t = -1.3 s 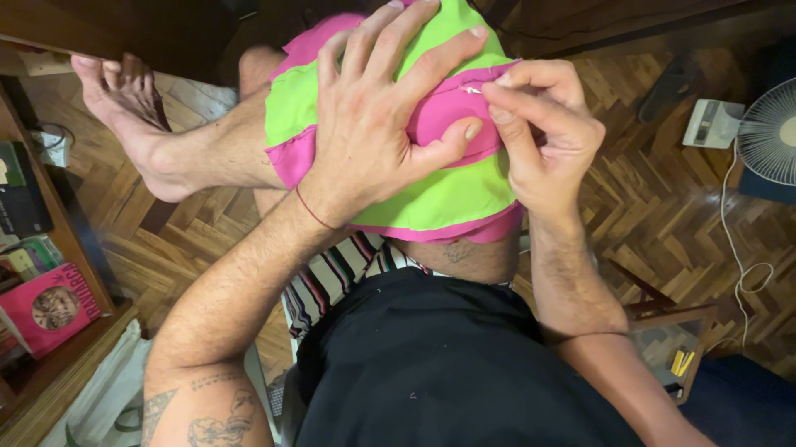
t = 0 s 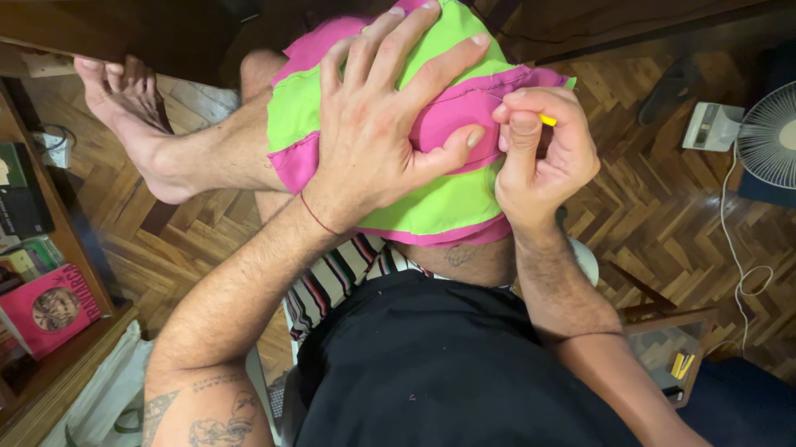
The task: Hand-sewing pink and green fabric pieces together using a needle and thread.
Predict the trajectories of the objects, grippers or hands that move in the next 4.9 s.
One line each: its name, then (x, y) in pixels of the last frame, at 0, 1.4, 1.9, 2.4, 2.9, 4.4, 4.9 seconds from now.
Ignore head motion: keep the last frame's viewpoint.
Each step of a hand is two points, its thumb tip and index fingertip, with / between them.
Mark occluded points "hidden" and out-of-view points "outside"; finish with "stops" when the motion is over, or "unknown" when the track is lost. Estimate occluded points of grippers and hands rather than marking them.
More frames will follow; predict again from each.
pink and green striped fabric: (413, 130) (413, 131) (414, 132) (433, 140) (470, 143) (485, 150) (480, 149)
yellow-handled seam ripper: (522, 112) (524, 110) (530, 106) (548, 161) (493, 211) (500, 214) (494, 217)
left hand: (483, 128)/(479, 44) (483, 130)/(480, 44) (482, 129)/(479, 46) (479, 108)/(466, 88) (485, 93)/(450, 104) (482, 108)/(448, 116) (456, 60)/(448, 73)
right hand: (527, 110)/(511, 102) (528, 109)/(510, 101) (533, 101)/(513, 94) (558, 159)/(547, 159) (491, 218)/(476, 203) (498, 229)/(481, 209) (491, 227)/(477, 208)

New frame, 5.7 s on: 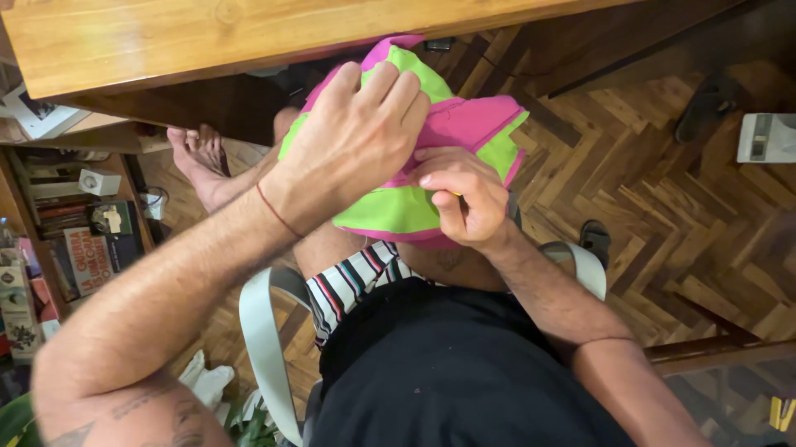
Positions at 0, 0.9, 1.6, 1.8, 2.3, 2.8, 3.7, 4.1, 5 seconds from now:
pink and green striped fabric: (413, 143) (383, 143) (369, 137) (368, 138) (371, 138) (372, 139) (371, 140) (373, 141) (396, 153)
yellow-handled seam ripper: (438, 185) (456, 103) (445, 98) (446, 104) (448, 103) (449, 105) (450, 107) (450, 112) (434, 204)
left hand: (408, 107)/(394, 125) (432, 138)/(431, 85) (434, 137)/(428, 76) (435, 137)/(428, 76) (435, 133)/(429, 74) (437, 135)/(429, 75) (437, 136)/(429, 75) (436, 137)/(429, 75) (382, 107)/(380, 122)
right hand: (439, 197)/(425, 181) (464, 102)/(451, 106) (451, 95)/(448, 102) (451, 102)/(448, 109) (452, 102)/(449, 107) (452, 105)/(448, 110) (454, 105)/(450, 110) (457, 105)/(452, 111) (428, 227)/(418, 202)

